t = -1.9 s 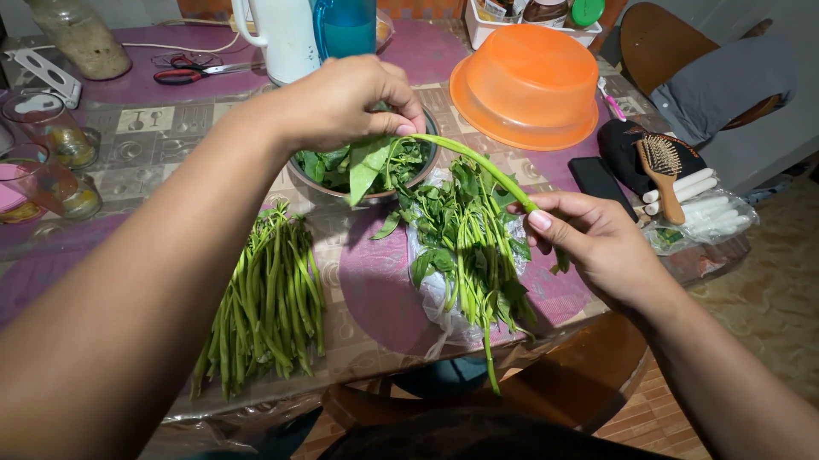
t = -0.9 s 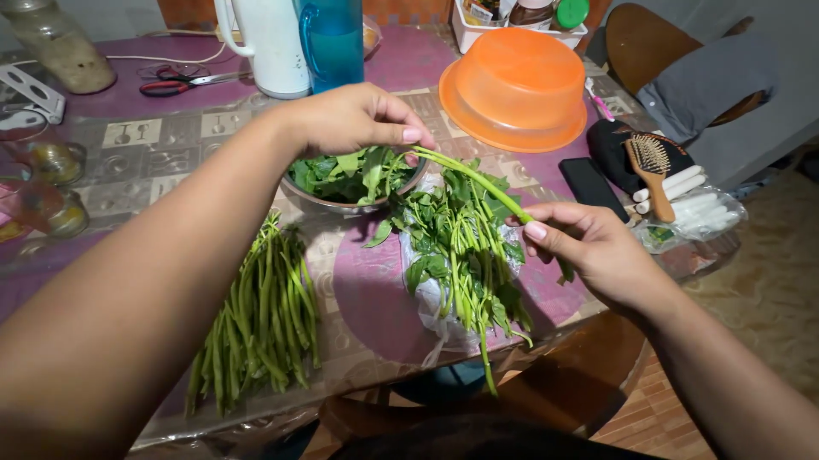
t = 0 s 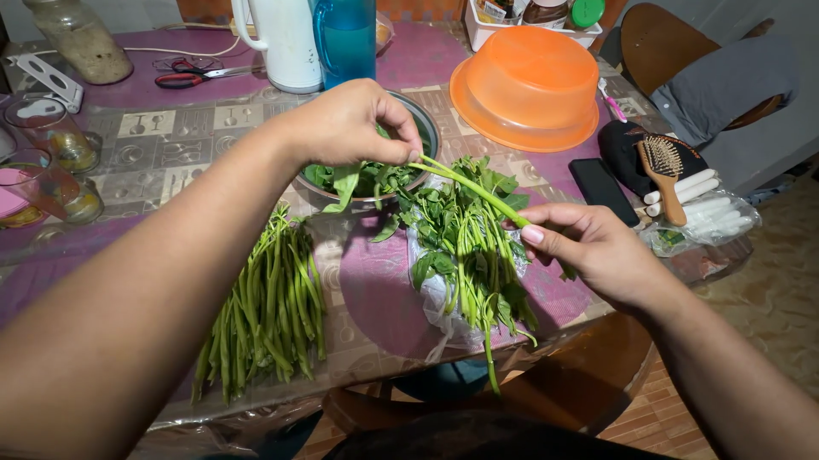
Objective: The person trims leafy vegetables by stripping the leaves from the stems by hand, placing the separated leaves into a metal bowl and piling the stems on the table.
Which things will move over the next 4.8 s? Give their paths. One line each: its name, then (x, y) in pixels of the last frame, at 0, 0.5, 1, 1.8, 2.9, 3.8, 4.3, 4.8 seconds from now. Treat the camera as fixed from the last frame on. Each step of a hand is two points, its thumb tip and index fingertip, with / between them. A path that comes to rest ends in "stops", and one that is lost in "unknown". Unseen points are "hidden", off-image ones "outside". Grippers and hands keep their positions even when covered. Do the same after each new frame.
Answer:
long green vegetable stem: (489, 197) (504, 197) (402, 244) (214, 301) hidden hidden hidden hidden
leafy green stem with broad leaves: hidden hidden hidden hidden (531, 237) (568, 213) (639, 99) (604, 133)
left hand: (408, 160)/(414, 155) (385, 88)/(383, 67) (408, 245)/(415, 243) (214, 295)/(208, 292) (325, 213)/(331, 204) (394, 232)/(400, 225) (401, 232)/(408, 225) (402, 220)/(388, 184)
right hand: (528, 233)/(511, 233) (532, 233)/(511, 229) (408, 290)/(398, 281) (513, 268)/(518, 267) (564, 236)/(555, 240) (606, 242)/(600, 223) (637, 146)/(646, 135) (616, 154)/(607, 155)

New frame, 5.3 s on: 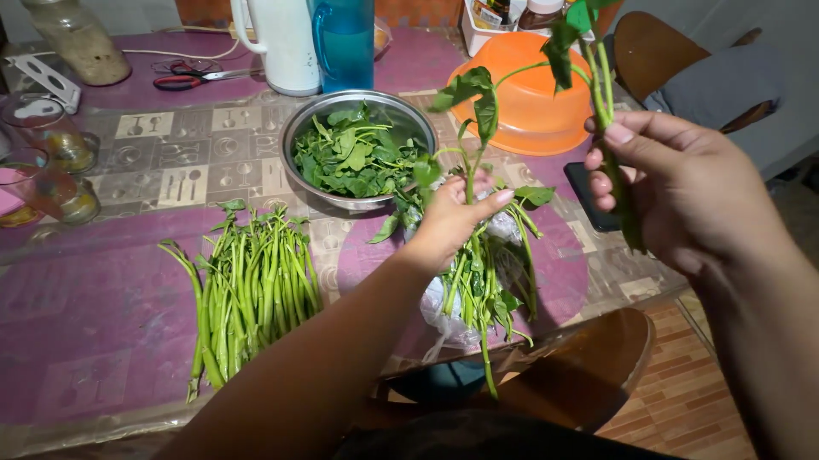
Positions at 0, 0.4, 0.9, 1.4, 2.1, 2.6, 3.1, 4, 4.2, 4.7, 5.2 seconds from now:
leafy green stem with broad leaves: (604, 121) (535, 217) (522, 234) (489, 204) stops
branching leafy green stem: (471, 179) (442, 170) (413, 191) (442, 209) (473, 219) (478, 217) (498, 203) (506, 207) (505, 209) (525, 210) (447, 239)
left hand: (508, 198)/(484, 175) (450, 154)/(471, 156) (424, 177)/(437, 179) (446, 191)/(457, 220) (416, 178)/(418, 177) (376, 182)/(379, 187) (419, 103)/(416, 78) (418, 177)/(416, 170) (417, 176)/(412, 170) (386, 102)/(362, 60) (471, 283)/(468, 273)
right hand: (615, 128)/(600, 132) (542, 230)/(541, 228) (524, 262)/(540, 253) (453, 224)/(443, 206) (481, 230)/(468, 217) (488, 228)/(476, 214) (508, 219)/(500, 202) (507, 212)/(498, 194) (506, 215)/(496, 195) (524, 207)/(525, 190) (460, 252)/(457, 248)

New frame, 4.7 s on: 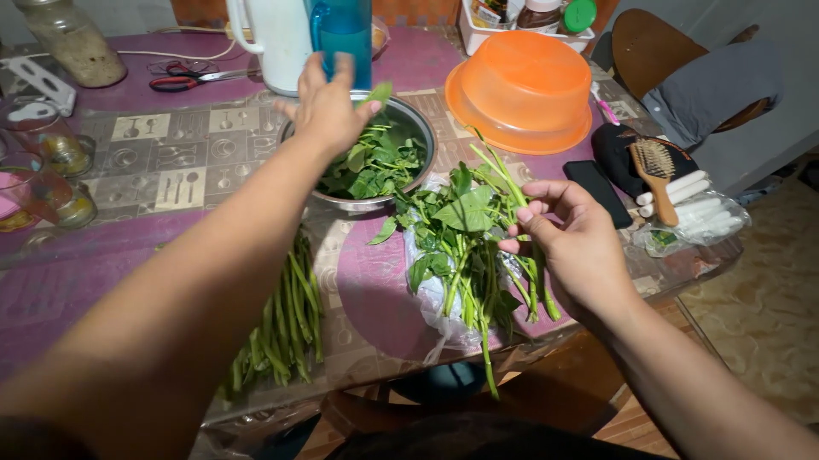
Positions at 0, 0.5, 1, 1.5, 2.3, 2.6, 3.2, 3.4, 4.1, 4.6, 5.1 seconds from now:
leafy green stem with broad leaves: (493, 215) (493, 215) (511, 240) (529, 191) (485, 200) (467, 204) (523, 188) (519, 178) (499, 234) (485, 260) (525, 236)
branching leafy green stem: (523, 211) (445, 241) (223, 308) hidden hidden hidden hidden hidden hidden hidden hidden
left hand: (380, 102)/(354, 59) (469, 286)/(467, 275) (246, 320)/(226, 317) (242, 265)/(229, 273) (433, 163)/(423, 156) (428, 187)/(413, 178) (348, 96)/(343, 90) (365, 81)/(350, 42) (435, 157)/(434, 150) (414, 190)/(417, 187) (411, 52)/(414, 45)
right hand: (522, 208)/(523, 190) (458, 254)/(455, 251) (517, 251)/(533, 239) (527, 204)/(536, 189) (515, 200)/(512, 169) (509, 203)/(508, 185) (536, 196)/(531, 185) (534, 179)/(523, 180) (524, 186)/(493, 201) (496, 220)/(488, 230) (526, 192)/(513, 199)

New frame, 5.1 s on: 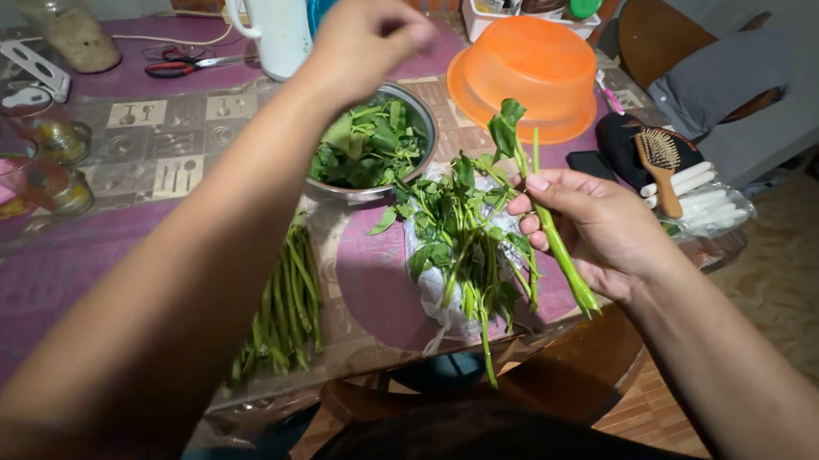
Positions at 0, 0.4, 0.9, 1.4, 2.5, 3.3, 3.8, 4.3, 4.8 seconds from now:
leafy green stem with broad leaves: (545, 220) (534, 224) (473, 245) (472, 245) (318, 215) (418, 218) (420, 216) (405, 188) (398, 178)
left hand: (425, 35)/(427, 29) (444, 127)/(442, 163) (470, 283)/(477, 280) (461, 298)/(450, 275) (316, 261)/(302, 250) (402, 265)/(391, 250) (395, 266)/(385, 251) (371, 228)/(362, 216) (363, 221)/(348, 208)
right hand: (539, 180)/(525, 187) (530, 185)/(516, 193) (483, 202)/(480, 209) (504, 188)/(506, 188) (481, 214)/(476, 204) (497, 140)/(492, 135) (497, 151)/(501, 155) (496, 159)/(492, 150) (499, 152)/(499, 136)

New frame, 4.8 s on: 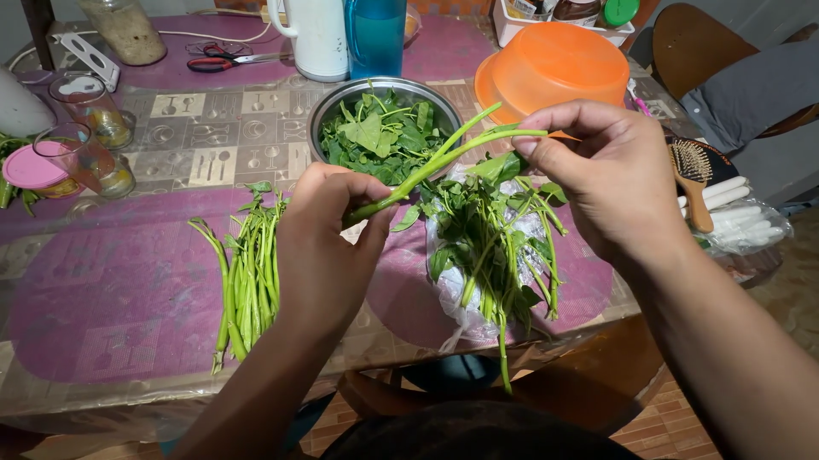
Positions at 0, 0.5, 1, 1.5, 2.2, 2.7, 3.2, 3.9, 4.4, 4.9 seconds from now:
leafy green stem with broad leaves: (429, 167) (398, 212) (264, 236) hidden hidden hidden hidden hidden hidden hidden
short green stem with small leaves: hidden hidden hidden (557, 224) (599, 147) (519, 230) (514, 230) (519, 240) (514, 218) (517, 204)
left hand: (393, 206)/(380, 193) (373, 248)/(358, 237) (251, 262)/(237, 259) (265, 246)/(254, 232) (383, 248)/(382, 235) (429, 216)/(417, 188) (449, 232)/(438, 201) (446, 206)/(422, 176) (457, 209)/(454, 187) (439, 207)/(443, 192)
right hand: (527, 147)/(528, 131) (473, 195)/(469, 192) (436, 71)/(429, 47) (566, 231)/(574, 231) (600, 183)/(595, 180) (547, 256)/(537, 247) (536, 250)/(528, 241) (529, 259)/(526, 242) (535, 234)/(533, 218) (548, 221)/(537, 208)

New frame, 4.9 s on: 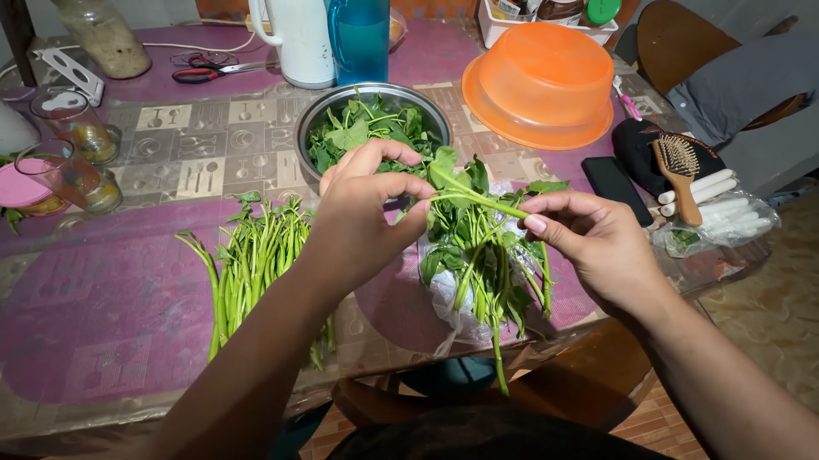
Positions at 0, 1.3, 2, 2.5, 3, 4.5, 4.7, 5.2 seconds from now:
short green stem with small leaves: (502, 207) (530, 209) (507, 218) (535, 205) (472, 240) (219, 295) hidden hidden
forked leafy green stem: hidden hidden hidden hidden hidden (599, 196) (549, 192) (487, 209)
left hand: (423, 213)/(426, 198) (482, 139)/(482, 130) (441, 179)/(436, 180) (403, 131)/(404, 127) (464, 239)/(466, 249) (220, 289)/(205, 285) (238, 235)/(229, 229) (385, 138)/(390, 142)
right hand: (533, 223)/(523, 211) (541, 211)/(523, 207) (522, 225)/(509, 217) (550, 223)/(539, 211) (490, 244)/(483, 239) (609, 212)/(606, 205) (558, 204)/(552, 195) (499, 216)/(488, 217)

